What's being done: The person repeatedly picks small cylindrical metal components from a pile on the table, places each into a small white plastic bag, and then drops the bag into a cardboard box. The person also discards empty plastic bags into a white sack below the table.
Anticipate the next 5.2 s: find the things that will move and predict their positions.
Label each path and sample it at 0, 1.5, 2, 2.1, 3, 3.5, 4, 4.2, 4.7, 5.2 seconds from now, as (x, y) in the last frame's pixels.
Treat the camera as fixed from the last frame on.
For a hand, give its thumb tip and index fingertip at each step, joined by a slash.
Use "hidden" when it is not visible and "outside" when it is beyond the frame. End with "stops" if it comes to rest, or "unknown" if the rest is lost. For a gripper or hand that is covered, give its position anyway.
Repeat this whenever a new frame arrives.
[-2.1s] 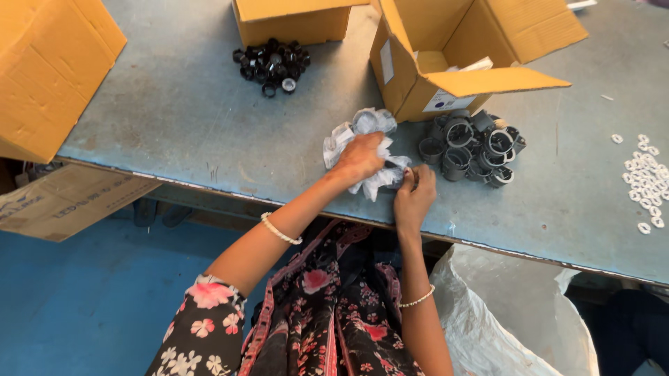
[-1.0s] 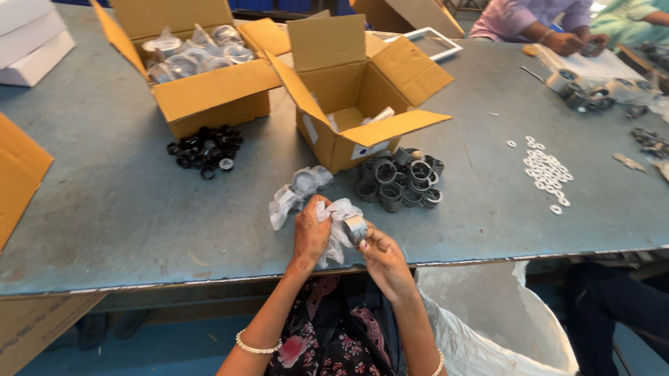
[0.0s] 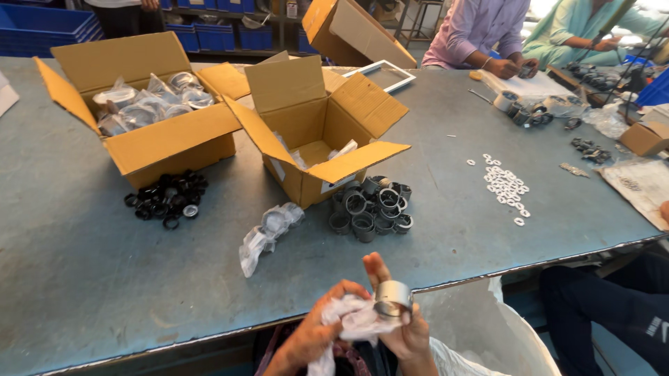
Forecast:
bunch of crumpled white plastic bags: (343, 324) (285, 336) (334, 365) (326, 365) (311, 370) outside (309, 373) (305, 375) (290, 352) (296, 358)
grey metal cylindrical ring: (392, 299) (425, 206) stops
grey metal cylindrical ring: (274, 222) (336, 313) (391, 352) (381, 336) (358, 354) (366, 365) outside outside (360, 351) (354, 322)
small translucent plastic bag: (274, 220) (339, 295) (402, 323) (382, 306) (369, 327) (367, 332) (371, 346) (367, 342) (341, 342) (321, 289)
left hand: (348, 325)/(361, 300) (303, 320)/(303, 298) (354, 350)/(359, 335) (344, 340)/(345, 324) (323, 343)/(320, 337) (335, 353)/(334, 342) outside/(342, 364) outside/(334, 366) (315, 347)/(316, 336) (300, 309)/(309, 311)
right hand: (418, 304)/(398, 301) (342, 294)/(343, 289) (398, 318)/(390, 306) (390, 325)/(380, 310) (360, 361)/(346, 341) (366, 367)/(343, 340) outside/(347, 344) (375, 375)/(357, 356) outside (353, 323)/(348, 307)

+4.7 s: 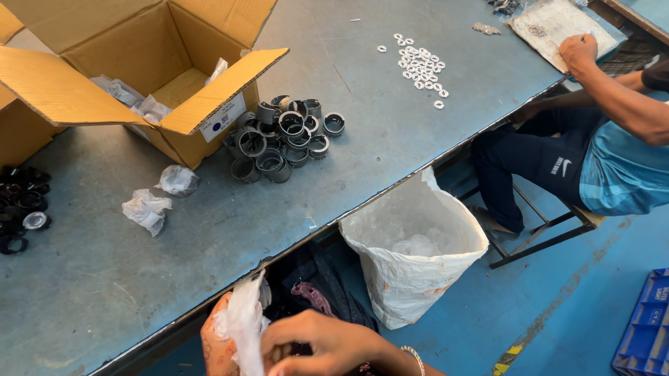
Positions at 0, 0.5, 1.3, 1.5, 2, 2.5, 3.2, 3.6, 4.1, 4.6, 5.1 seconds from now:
bunch of crumpled white plastic bags: (228, 326) (234, 331) (188, 273) (188, 277) (201, 285) (199, 330) (219, 355) (236, 341) (236, 322) (196, 292) (198, 287)
grey metal cylindrical ring: (284, 311) (272, 285) (339, 147) stops
grey metal cylindrical ring: (179, 180) (179, 180) (179, 180) (179, 180) (223, 228) (235, 259) (290, 288) (272, 322) (277, 303) (231, 268) (236, 263)
small translucent plastic bag: (248, 319) (233, 258) hidden hidden hidden hidden hidden hidden hidden hidden hidden
small translucent plastic bag: (178, 180) (178, 180) (178, 180) (178, 180) (222, 224) (237, 254) (292, 265) (268, 286) (272, 282) (236, 239) (238, 247)
left hand: (252, 311)/(255, 298) (222, 282)/(237, 278) (170, 250)/(167, 247) (171, 241)/(174, 243) (202, 243)/(190, 223) (189, 287)/(219, 263) (214, 302)/(251, 281) (253, 287)/(247, 286) (243, 276)/(240, 269) (181, 255)/(176, 250) (207, 244)/(196, 228)
right hand: (273, 370)/(265, 354) (276, 280)/(270, 264) (310, 166)/(306, 157) (198, 201)/(190, 181) (217, 247)/(223, 242) (250, 260)/(247, 256) (299, 231)/(294, 230) (268, 280)/(260, 267) (261, 266)/(261, 262) (258, 229)/(260, 231) (233, 235)/(231, 230)

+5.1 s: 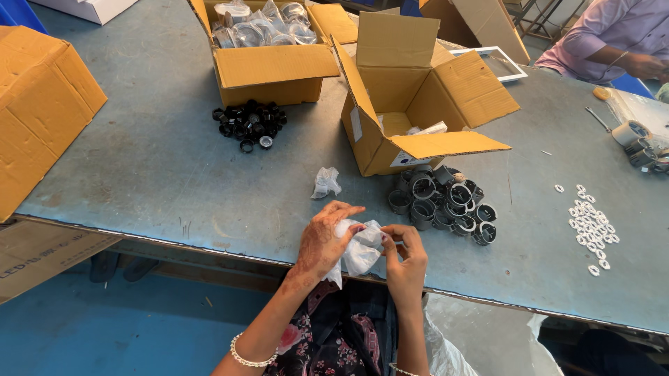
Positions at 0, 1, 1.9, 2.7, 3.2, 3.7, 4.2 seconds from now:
bunch of crumpled white plastic bags: (339, 254) (314, 229) (326, 259) (325, 249) (352, 276) (406, 309) (411, 330)
grey metal cylindrical ring: (361, 257) (379, 232) (368, 240) (477, 206) stops
small translucent plastic bag: (364, 247) (385, 231) (367, 226) (362, 226) hidden hidden hidden
left hand: (364, 229)/(363, 214) (307, 195)/(306, 199) (354, 233)/(349, 236) (337, 228)/(334, 231) (346, 251)/(355, 250) (399, 288)/(417, 278) (407, 308)/(430, 305)
right hand: (383, 235)/(382, 231) (422, 239)/(425, 232) (362, 243)/(364, 240) (471, 207)/(483, 202) (337, 302)/(359, 258) (428, 287)/(419, 277) (421, 317)/(412, 305)

